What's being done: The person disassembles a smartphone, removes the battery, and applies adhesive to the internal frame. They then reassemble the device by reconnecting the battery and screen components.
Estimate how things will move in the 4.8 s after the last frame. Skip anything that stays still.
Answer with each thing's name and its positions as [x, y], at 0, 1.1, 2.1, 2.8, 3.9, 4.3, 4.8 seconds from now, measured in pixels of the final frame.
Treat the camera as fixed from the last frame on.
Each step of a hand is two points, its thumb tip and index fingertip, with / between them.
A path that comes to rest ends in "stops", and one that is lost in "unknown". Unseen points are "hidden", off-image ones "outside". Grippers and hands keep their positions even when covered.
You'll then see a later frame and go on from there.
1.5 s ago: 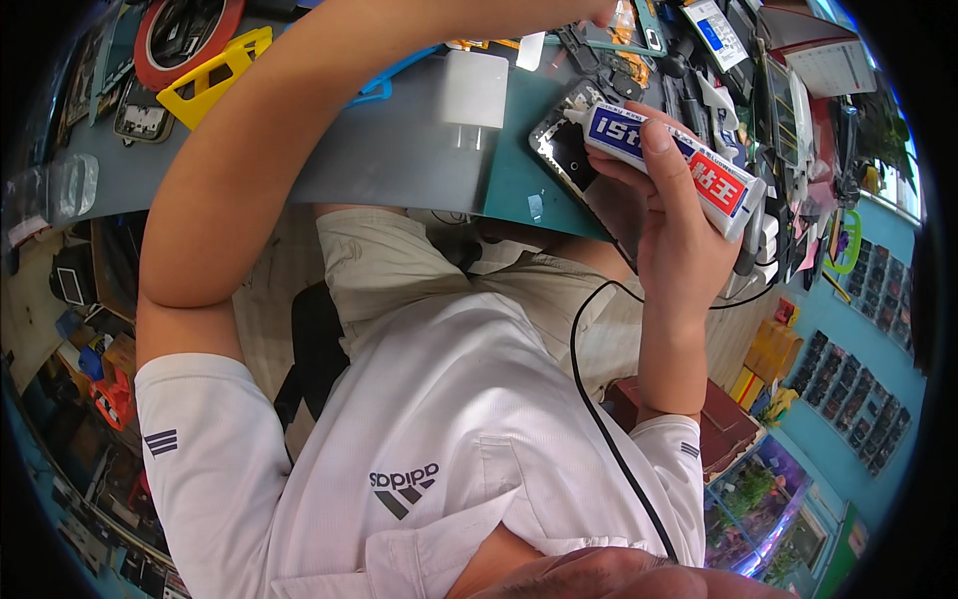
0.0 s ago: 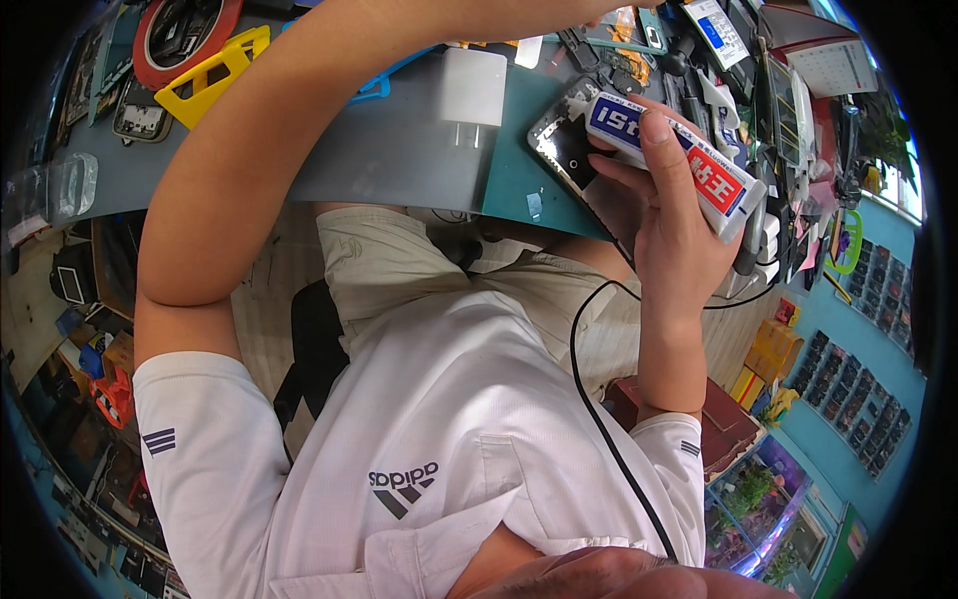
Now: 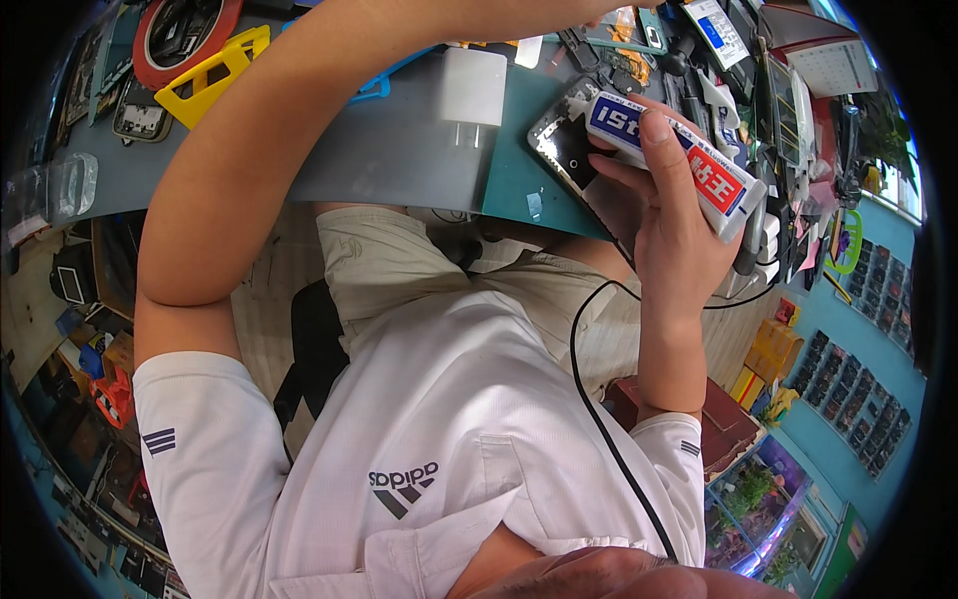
white glue tube with blue and red label: [674, 162] [667, 168] [661, 171] [655, 174] [648, 180] [647, 184] [651, 192]
left hand: outside outside/[617, 2] outside/[625, 3] [642, 2]/[622, 4] [595, 93]/[586, 21] [591, 112]/[585, 27] [591, 118]/[594, 30]
right hand: [661, 120]/[642, 101] [653, 125]/[637, 106] [644, 132]/[626, 113] [633, 138]/[618, 121] [620, 149]/[611, 132] [619, 152]/[609, 135] [620, 161]/[614, 144]

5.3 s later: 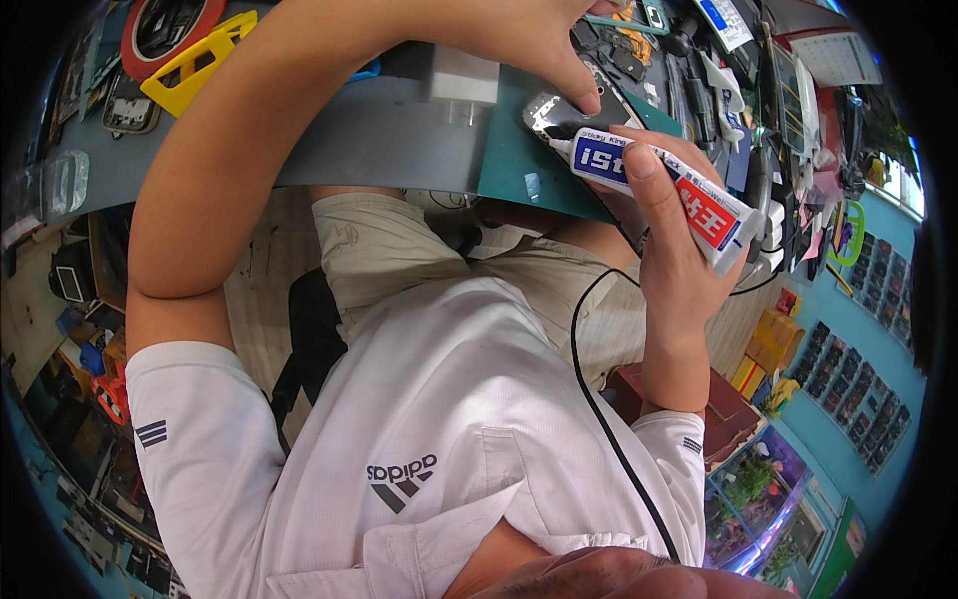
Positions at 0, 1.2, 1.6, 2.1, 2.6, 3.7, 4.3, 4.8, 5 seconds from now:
white glue tube with blue and red label: [665, 189] [686, 234] [691, 250] [696, 269] [706, 286] [712, 303] [760, 289] [803, 150] [790, 128]
left hand: [589, 100]/[591, 10] [584, 93]/[598, 5] [585, 97]/[599, 4] [577, 92]/outside [585, 94]/outside [597, 104]/[591, 4] [693, 51]/[623, 8] [687, 64]/[707, 59] [707, 45]/[748, 33]
right hand: [633, 156]/[628, 138] [663, 206]/[659, 186] [671, 221]/[669, 201] [681, 239]/[676, 220] [690, 256]/[686, 238] [699, 277]/[695, 262] [784, 297]/[754, 249] [821, 170]/[791, 118] [803, 135]/[757, 79]

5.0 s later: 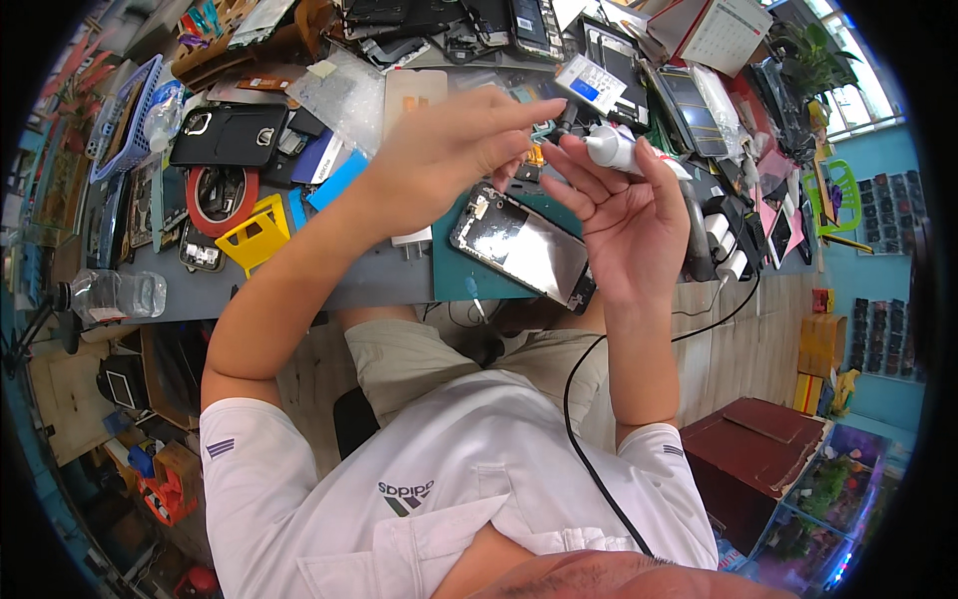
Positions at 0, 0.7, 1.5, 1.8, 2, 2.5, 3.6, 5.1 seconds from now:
white glue tube with blue and red label: [635, 154] [623, 160] [622, 159] [622, 159] [622, 159] [630, 161] [583, 127] [596, 143]
small white glue cap: hidden [523, 136] [519, 135] [520, 136] [519, 135] [520, 134] hidden [612, 198]
phone screen panel with orange flex cable: [416, 108] [416, 108] [416, 108] [416, 108] [416, 108] [416, 108] [416, 108] [439, 92]
left hand: [522, 147]/[557, 111] [509, 142]/[516, 122] [510, 141]/[519, 120] [510, 141]/[519, 120] [510, 141]/[519, 121] [510, 141]/[516, 119] [451, 117]/[395, 55] [432, 125]/[380, 38]
right hand: [651, 150]/[590, 136] [626, 156]/[571, 143] [624, 155]/[571, 143] unknown

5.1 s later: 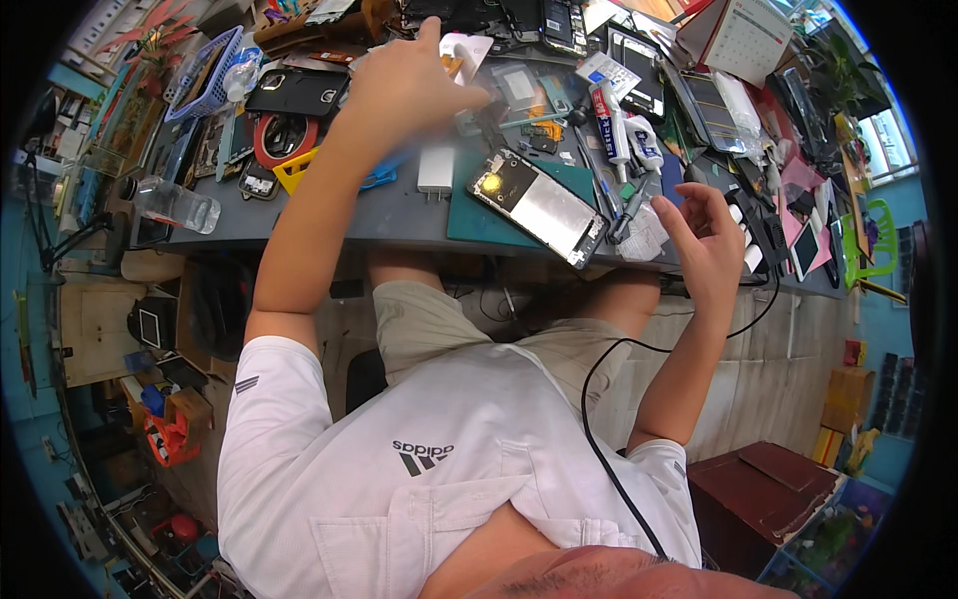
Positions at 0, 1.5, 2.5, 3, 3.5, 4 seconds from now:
black smartphone frame with silver plate: [537, 207] [537, 207] [537, 207] [546, 202] [550, 201] [557, 200]
phone screen panel with orange flex cable: [460, 60] [771, 222] [761, 239] [706, 246] [690, 238] [691, 234]
left hand: [464, 98]/[427, 28] [466, 209]/[510, 105] [488, 178]/[520, 112] [478, 180]/[514, 136] [489, 215]/[528, 132] [504, 204]/[528, 135]
right hand: [655, 202]/[677, 194] [737, 308]/[742, 189] [747, 306]/[737, 205] [725, 308]/[672, 221] [714, 294]/[656, 218] [719, 286]/[657, 213]

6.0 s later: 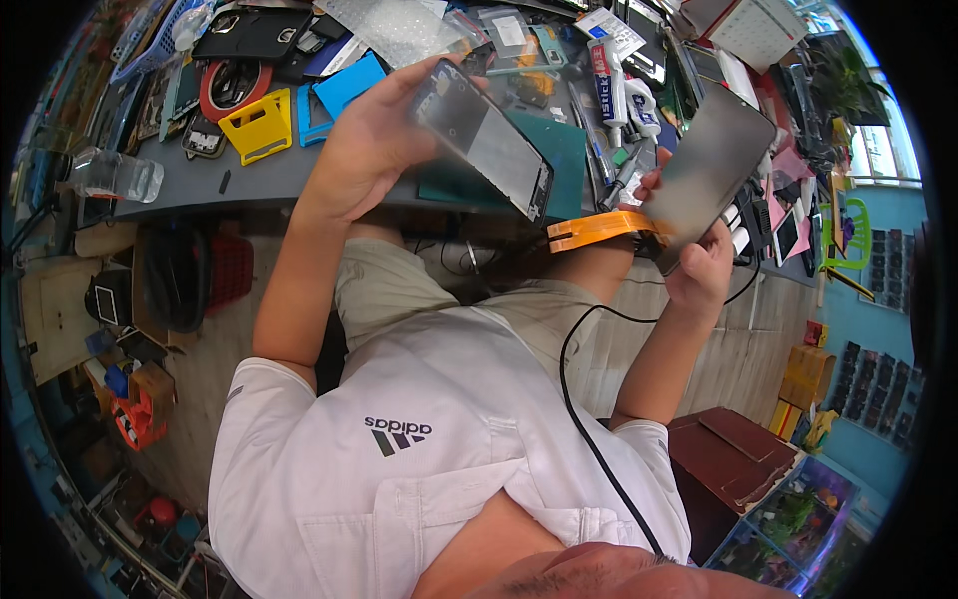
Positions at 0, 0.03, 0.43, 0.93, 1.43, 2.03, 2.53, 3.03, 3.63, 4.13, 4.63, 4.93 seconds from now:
black smartphone frame with silver plate: [482, 139] [481, 140] [470, 140] [461, 135] [465, 135] [470, 134] [497, 132] [500, 135] [487, 139] [489, 159] [493, 165] [493, 167]
phone screen panel with orange flex cable: [707, 174] [712, 177] [690, 161] [660, 162] [647, 161] [552, 116] [532, 114] [518, 123] [493, 135] [493, 157] [496, 163] [496, 164]
left hand: [434, 138]/[450, 60] [433, 138]/[449, 60] [421, 127]/[442, 61] [408, 118]/[436, 62] unknown
right hand: [687, 250]/[664, 163] [693, 253]/[667, 165] [667, 229]/[653, 151] [623, 242]/[635, 160] [610, 260]/[639, 162] [566, 210]/[572, 125] [545, 178]/[550, 114] [538, 186]/[550, 118] [528, 228]/[543, 127] [527, 272]/[546, 156] [530, 280]/[546, 166] [529, 286]/[544, 169]

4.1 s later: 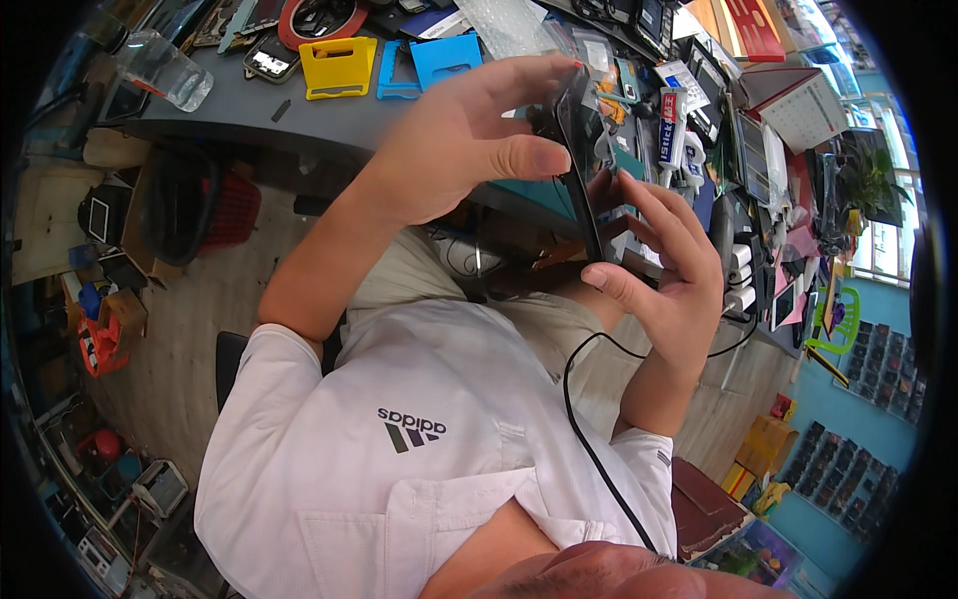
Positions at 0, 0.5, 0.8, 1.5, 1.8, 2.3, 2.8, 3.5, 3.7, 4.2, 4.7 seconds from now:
black smartphone frame with silver plate: [579, 165] [581, 171] [581, 172] [582, 185] [585, 191] [572, 179] [547, 170] [545, 175] [547, 177] [548, 178] [526, 197]
phone screen panel with orange flex cable: [590, 163] [592, 170] [591, 171] [591, 184] [592, 190] [578, 178] [550, 168] [548, 173] [550, 175] [551, 176] [527, 195]
left hand: [560, 164]/[572, 68] [563, 174]/[575, 72] [563, 176]/[574, 72] [564, 230]/[587, 79] [563, 241]/[593, 86] [545, 205]/[579, 73] [473, 100]/[536, 71] [478, 114]/[538, 66] [491, 120]/[543, 62] [495, 134]/[547, 65] [384, 209]/[509, 59]
right hand: [587, 277]/[628, 177] [587, 285]/[628, 186] [585, 290]/[627, 188] [578, 304]/[624, 203] [580, 300]/[624, 206] [579, 292]/[619, 196] [668, 240]/[660, 194] [634, 252]/[623, 214] [633, 259]/[626, 218] [617, 257]/[615, 214] [593, 290]/[605, 233]

